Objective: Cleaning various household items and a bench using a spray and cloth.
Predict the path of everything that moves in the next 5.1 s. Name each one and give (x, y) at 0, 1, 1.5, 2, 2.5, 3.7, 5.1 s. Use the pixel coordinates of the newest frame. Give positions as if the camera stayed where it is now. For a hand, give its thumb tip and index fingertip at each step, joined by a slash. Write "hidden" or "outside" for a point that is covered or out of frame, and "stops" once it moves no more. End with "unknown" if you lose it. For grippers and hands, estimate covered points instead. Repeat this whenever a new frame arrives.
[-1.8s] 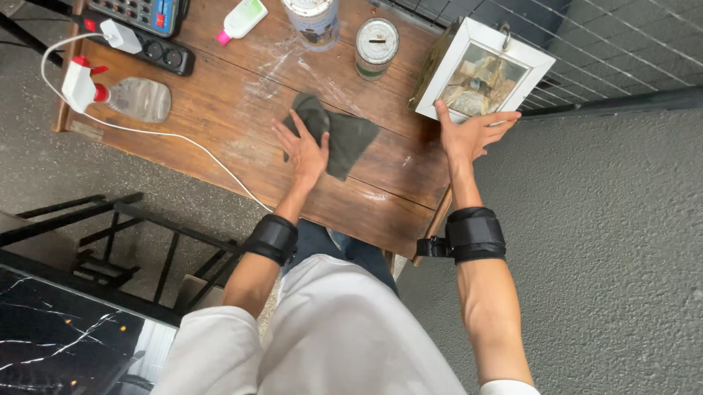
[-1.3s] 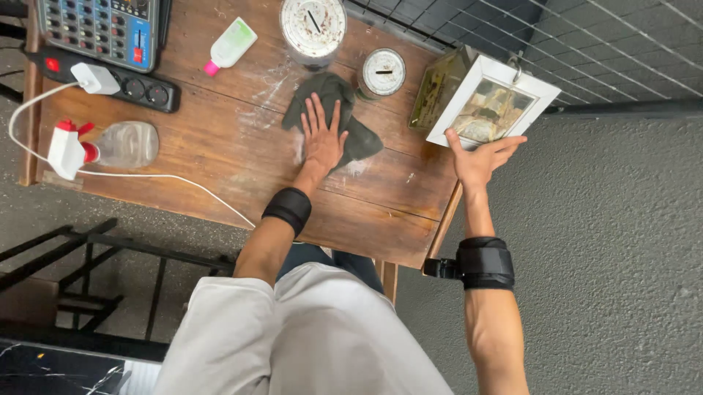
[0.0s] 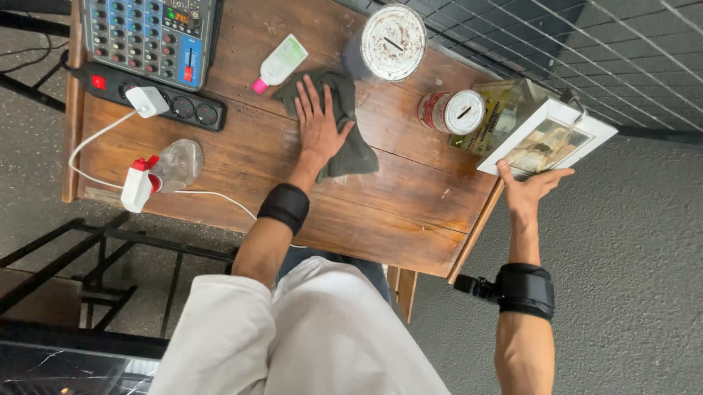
dark grey-green cloth: (334, 118) (392, 121) (388, 163) (468, 191) (423, 242) (297, 164) (300, 155)
left hand: (352, 124)/(325, 86) (398, 148)/(407, 111) (393, 191)/(410, 161) (475, 210)/(485, 187) (439, 270)/(460, 250) (317, 174)/(303, 143) (331, 172)/(330, 138)

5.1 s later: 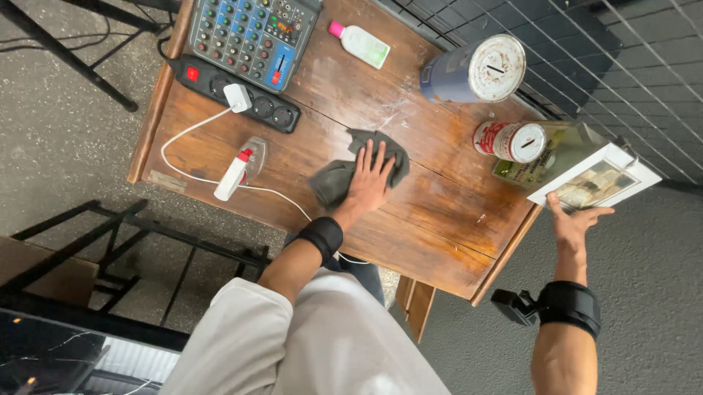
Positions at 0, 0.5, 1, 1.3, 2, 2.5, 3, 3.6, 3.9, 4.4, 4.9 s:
dark grey-green cloth: (360, 167) (372, 140) (369, 200) (363, 172) (349, 163) (342, 162) (336, 181) (420, 229) (499, 335) (490, 354) (359, 345)
white lotion bottle with pink cap: (361, 45) (361, 45) (361, 45) (361, 45) (361, 45) (363, 76) (314, 184) (368, 253) (468, 328) (469, 359) (364, 315)
left hand: (388, 187)/(392, 154) (382, 157)/(388, 126) (372, 213)/(398, 207) (360, 186)/(389, 174) (346, 189)/(357, 157) (351, 184)/(342, 154) (326, 192)/(319, 177) (375, 258)/(364, 242) (467, 326)/(467, 296) (450, 367)/(460, 339) (344, 334)/(345, 304)
right hand: (550, 194)/(615, 212) (545, 195)/(614, 212) (547, 196)/(613, 213) (549, 194)/(613, 212) (375, 108)/(390, 76) (371, 106)/(380, 91) (342, 187)/(350, 151) (438, 234)/(443, 218) (502, 337)/(526, 328) (485, 364)/(502, 368) (369, 353)/(366, 357)

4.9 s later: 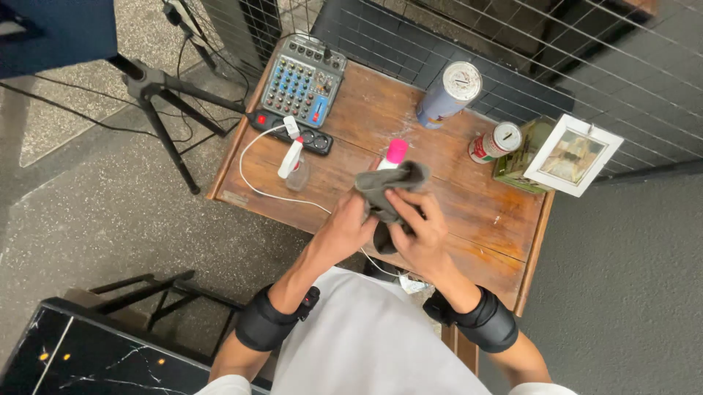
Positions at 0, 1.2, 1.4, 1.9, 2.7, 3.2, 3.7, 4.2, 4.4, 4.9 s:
dark grey-green cloth: (389, 193) (371, 202) (382, 204) (412, 210) (475, 256) (478, 264) (457, 271) (459, 274) (464, 278) (471, 246)
white lotion bottle with pink cap: (389, 166) (351, 155) (361, 174) (401, 194) (470, 222) (466, 249) (455, 254) (438, 263) (467, 266) (467, 260)
left hand: (379, 210)/(376, 170) (346, 187)/(339, 140) (349, 189)/(348, 144) (403, 219)/(399, 167) (466, 234)/(435, 188) (467, 259)/(454, 212) (472, 254)/(460, 214) (417, 238)/(435, 232) (460, 251)/(468, 222) (486, 279)/(434, 207)
right hand: (399, 214)/(394, 189) (383, 194)/(392, 179) (392, 197)/(401, 177) (394, 235)/(416, 194) (458, 265)/(474, 226) (469, 284)/(483, 246) (455, 282)/(465, 259) (461, 284)/(461, 258) (460, 265)/(460, 242) (464, 257)/(463, 227)

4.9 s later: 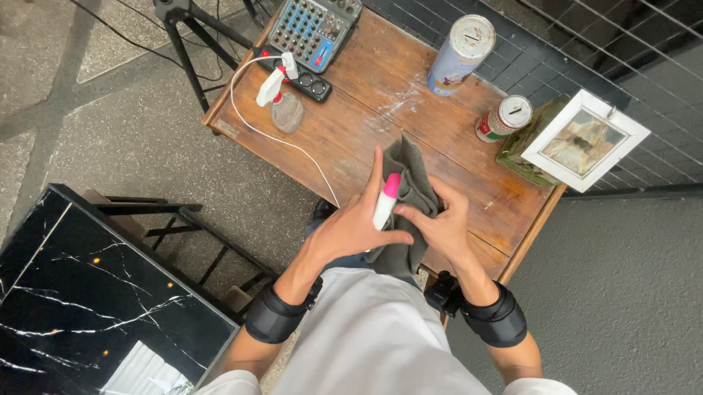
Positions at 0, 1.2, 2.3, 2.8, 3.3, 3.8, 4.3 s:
dark grey-green cloth: (409, 200) (420, 199) (396, 203) (389, 209) (402, 197) (398, 205) (404, 194)
white lotion bottle with pink cap: (386, 203) (395, 204) (366, 174) (369, 167) (376, 171) (367, 183) (370, 188)
left hand: (405, 229)/(370, 145) (413, 224)/(403, 200) (379, 169)/(376, 159) (368, 169)/(374, 149) (379, 174)/(378, 157) (391, 171)/(371, 171) (387, 168)/(377, 168)
right hand: (397, 209)/(405, 178) (402, 210)/(412, 192) (400, 214)/(397, 185) (396, 217)/(392, 189) (407, 203)/(402, 173) (386, 211)/(398, 180) (397, 199)/(404, 177)

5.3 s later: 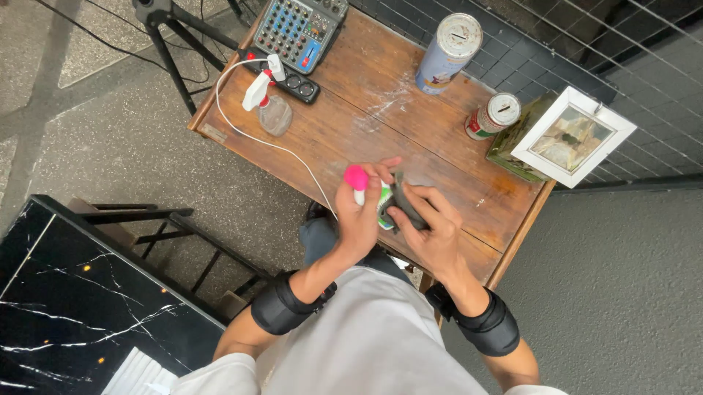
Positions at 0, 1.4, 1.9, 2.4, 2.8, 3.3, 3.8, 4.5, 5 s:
dark grey-green cloth: (403, 203) (401, 201) (399, 201) (401, 202) (396, 210) (373, 249) (372, 258) (374, 256) (393, 228)
white lotion bottle with pink cap: (367, 195) (379, 182) (365, 192) (382, 201) (374, 195) (383, 191) (408, 199) (406, 198) (390, 192)
left hand: (377, 177)/(381, 177) (386, 183)/(386, 163) (375, 164)/(358, 167) (379, 190)/(382, 163) (335, 163)/(377, 166) (296, 178)/(364, 159) (302, 179)/(388, 162) (306, 173)/(374, 179) (325, 167)/(379, 177)
right hand: (394, 211)/(404, 186) (398, 205)/(403, 188) (385, 209)/(396, 191) (393, 205)/(399, 187) (377, 216)/(394, 187) (359, 262)/(348, 222) (362, 263)/(349, 215) (371, 255)/(353, 229) (396, 228)/(391, 199)

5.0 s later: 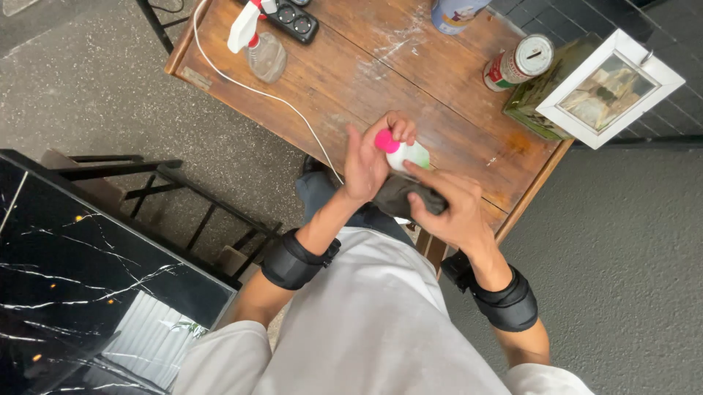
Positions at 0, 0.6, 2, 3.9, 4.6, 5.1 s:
dark grey-green cloth: (409, 196) (394, 160) (391, 56) (373, 30) (453, 225) (488, 309)
white lotion bottle with pink cap: (404, 154) (387, 139) outside outside hidden hidden
left hand: (334, 127)/(395, 137) (351, 96)/(396, 115) (245, 158)/(243, 140) (240, 156)/(239, 139) (242, 196)/(235, 184) (263, 194)/(255, 181)
right hand: (412, 197)/(409, 164) (379, 151)/(389, 135) outside (392, 16)/(402, 47) unknown

